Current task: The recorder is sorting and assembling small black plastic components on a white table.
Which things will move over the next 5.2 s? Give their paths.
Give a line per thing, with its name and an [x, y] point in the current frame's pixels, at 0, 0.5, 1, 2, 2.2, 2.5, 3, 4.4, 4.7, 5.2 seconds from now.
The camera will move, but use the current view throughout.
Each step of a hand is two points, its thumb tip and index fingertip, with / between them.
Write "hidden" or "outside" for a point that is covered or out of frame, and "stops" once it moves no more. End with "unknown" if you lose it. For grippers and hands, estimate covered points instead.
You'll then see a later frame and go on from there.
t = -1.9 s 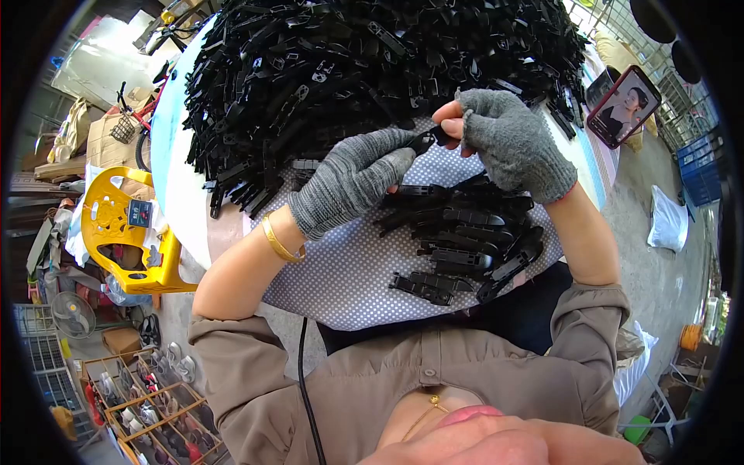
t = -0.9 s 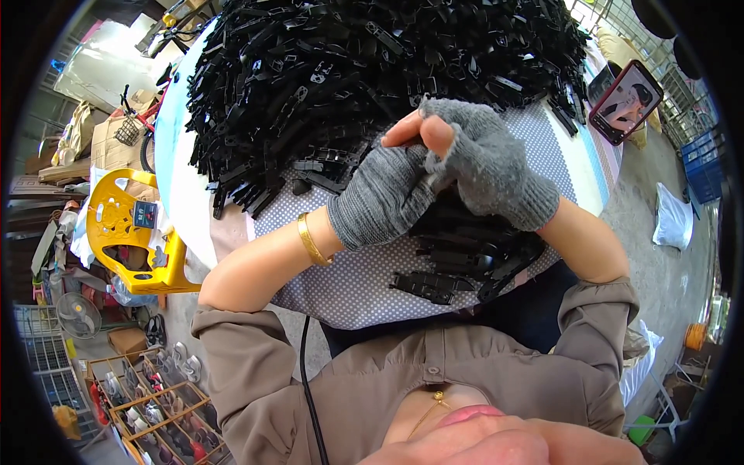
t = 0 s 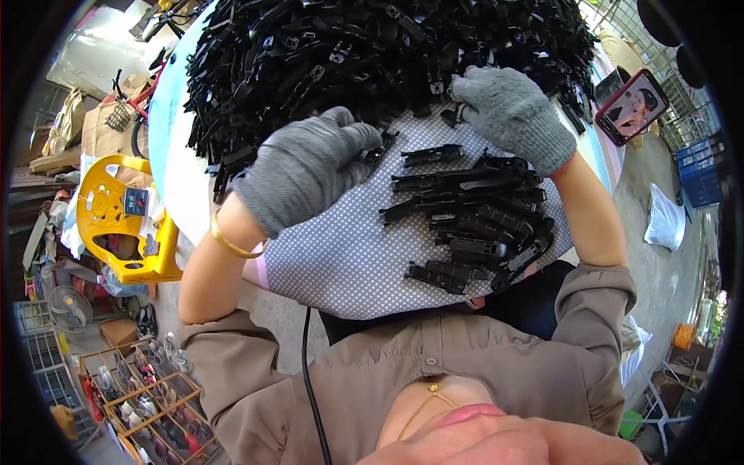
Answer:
long black plastic part: [379, 146] [402, 126] [423, 108] [442, 113] [440, 111] [440, 115] [474, 147] stops
long black plastic part: hidden hidden hidden hidden hidden hidden hidden [430, 109] [430, 93] [444, 107]
left hand: [362, 169]/[372, 141] [375, 132]/[414, 115] [419, 126]/[408, 105] [432, 120]/[436, 109] [432, 114]/[431, 108] [423, 119]/[422, 124] [471, 163]/[469, 138] [427, 103]/[432, 89] [396, 83]/[405, 73] [435, 127]/[437, 110]
right hand: [466, 109]/[460, 90] [466, 96]/[452, 84] [456, 83]/[443, 80] [462, 92]/[448, 93] [456, 92]/[446, 93] [452, 95]/[442, 92] [506, 49]/[421, 96] [461, 115]/[449, 105] [456, 91]/[437, 90] [465, 73]/[446, 71]

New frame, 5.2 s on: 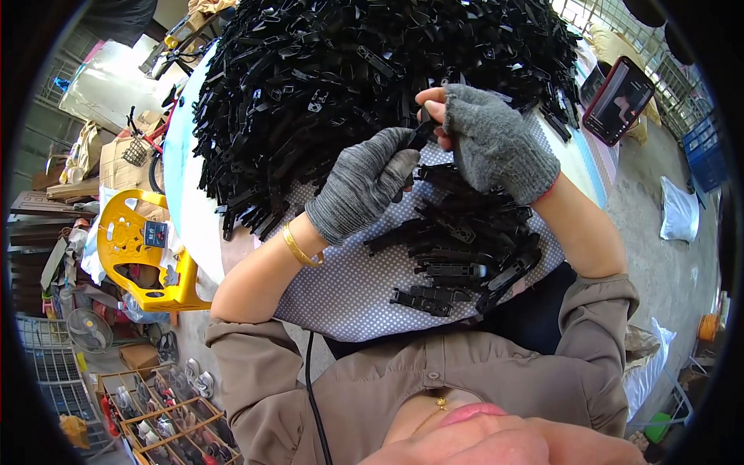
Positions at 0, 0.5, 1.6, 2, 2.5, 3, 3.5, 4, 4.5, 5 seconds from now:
long black plastic part: hidden hidden hidden hidden hidden [396, 169] [416, 148] [414, 140] [411, 135] [414, 141]
left hand: [411, 158]/[415, 140] [395, 146]/[410, 132] [452, 219]/[445, 196] [387, 167]/[376, 149] [400, 163]/[405, 134] [370, 182]/[378, 162] [408, 169]/[409, 146] [401, 158]/[409, 144] [397, 151]/[409, 139] [396, 153]/[410, 148]
right hand: [432, 103]/[418, 102] [432, 115]/[426, 116] [468, 48]/[440, 83] [438, 142]/[441, 126] [447, 146]/[446, 130] [454, 151]/[451, 131] [427, 113]/[411, 111] [428, 115]/[419, 118] [428, 110]/[420, 110] [431, 116]/[425, 127]

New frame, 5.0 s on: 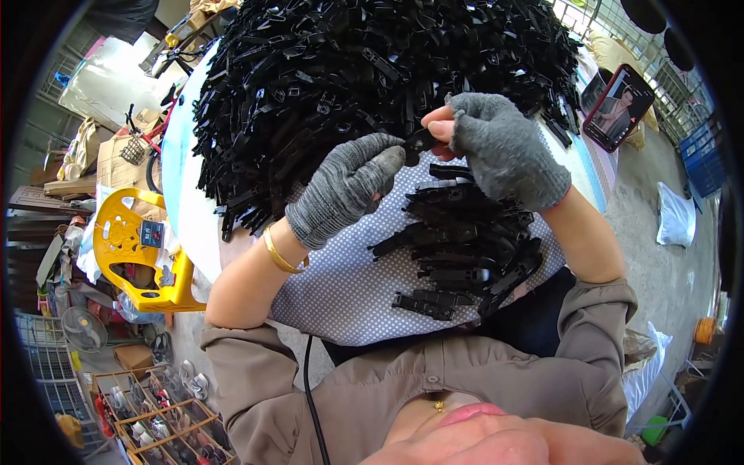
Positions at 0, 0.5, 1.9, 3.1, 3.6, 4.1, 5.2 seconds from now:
long black plastic part: [416, 144] [447, 181] hidden hidden hidden hidden hidden
long black plastic part: hidden hidden [418, 152] [414, 144] [415, 144] [457, 180] hidden
left hand: [399, 156]/[412, 152] [448, 199]/[449, 182] [409, 163]/[411, 134] [406, 148]/[413, 141] [401, 149]/[408, 151] [453, 200]/[453, 181] [400, 161]/[404, 143]
right hand: [434, 120]/[427, 130] [446, 112]/[388, 158] [425, 130]/[411, 127] [433, 116]/[425, 120] [428, 117]/[422, 126] [462, 78]/[404, 117] [423, 152]/[415, 134]

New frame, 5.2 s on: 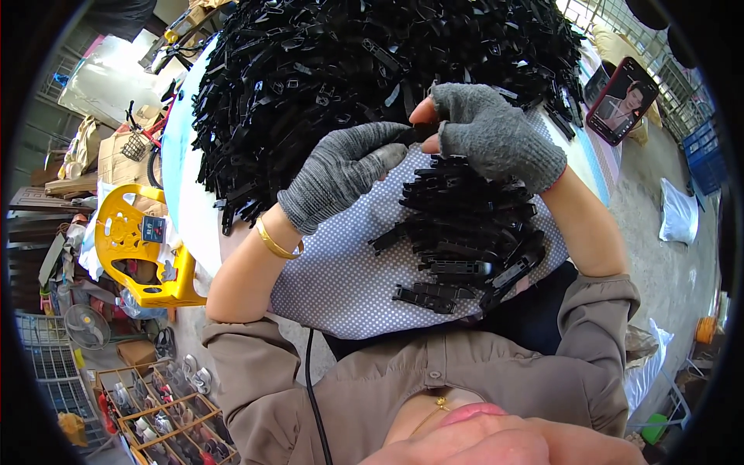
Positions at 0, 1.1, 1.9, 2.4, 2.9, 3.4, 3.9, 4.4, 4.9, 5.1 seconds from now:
long black plastic part: [415, 134] [447, 163] [451, 160] [451, 160] hidden hidden hidden hidden hidden hidden
long black plastic part: hidden hidden hidden [395, 175] [408, 121] [409, 131] [414, 134] [430, 146] [461, 181] hidden
left hand: [401, 152]/[406, 134] [435, 176]/[438, 159] [348, 167]/[327, 153] [387, 179]/[393, 151] [387, 136]/[394, 111] [394, 140]/[398, 129] [399, 142]/[400, 137] [412, 153]/[415, 146] [448, 199]/[450, 171] [435, 221]/[434, 176]
right hand: [424, 142]/[416, 124] [421, 94]/[404, 115] [445, 126]/[451, 113] [442, 135]/[448, 128] [417, 133]/[416, 125] [431, 107]/[420, 108] [430, 113]/[420, 113] [430, 96]/[410, 119] [470, 49]/[429, 84] [444, 111]/[459, 110]

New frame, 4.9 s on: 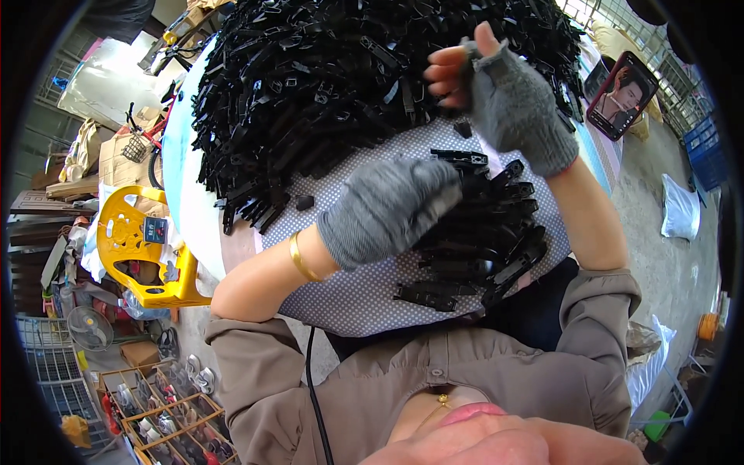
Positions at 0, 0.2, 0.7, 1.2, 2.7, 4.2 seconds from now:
left hand: [448, 195]/[449, 167] [435, 217]/[434, 173] [344, 133]/[333, 122] [404, 159]/[406, 139] [445, 192]/[449, 167] [405, 156]/[407, 132]
right hand: [467, 45]/[427, 80] [443, 108]/[458, 107] [439, 127]/[433, 109] [426, 129]/[420, 124] [426, 121]/[387, 141] [437, 121]/[418, 114]

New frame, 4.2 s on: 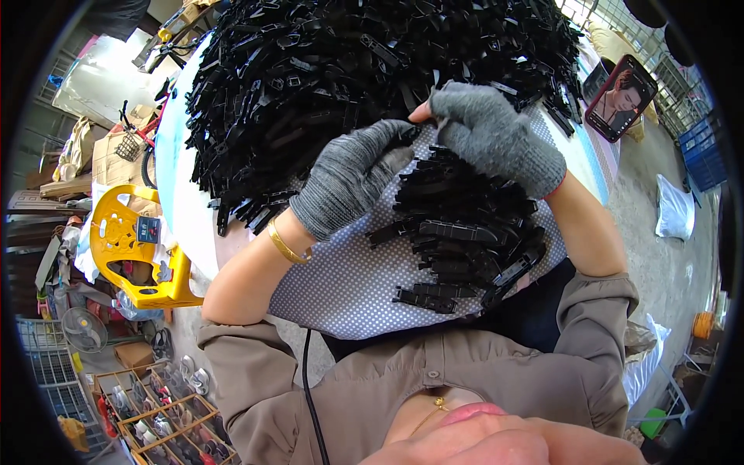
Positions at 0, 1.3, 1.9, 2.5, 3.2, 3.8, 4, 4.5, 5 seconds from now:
long black plastic part: [407, 135] [452, 162] [436, 151] hidden hidden hidden hidden hidden hidden
long black plastic part: hidden hidden hidden hidden [396, 127] [414, 132] [416, 136] [415, 143] [413, 126]
left hand: [404, 157]/[406, 131] [450, 184]/[448, 165] [438, 167]/[441, 142] [429, 202]/[419, 164] [377, 122]/[376, 93] [397, 140]/[404, 133] [398, 144]/[402, 134] [402, 153]/[405, 139] [396, 140]/[397, 129]
right hand: [437, 121]/[418, 114] [425, 96]/[396, 148] [439, 72]/[390, 118] [447, 127]/[460, 125] [428, 131]/[411, 124] [434, 119]/[416, 116] [432, 118]/[421, 118] [430, 130]/[422, 127] [429, 113]/[421, 121]

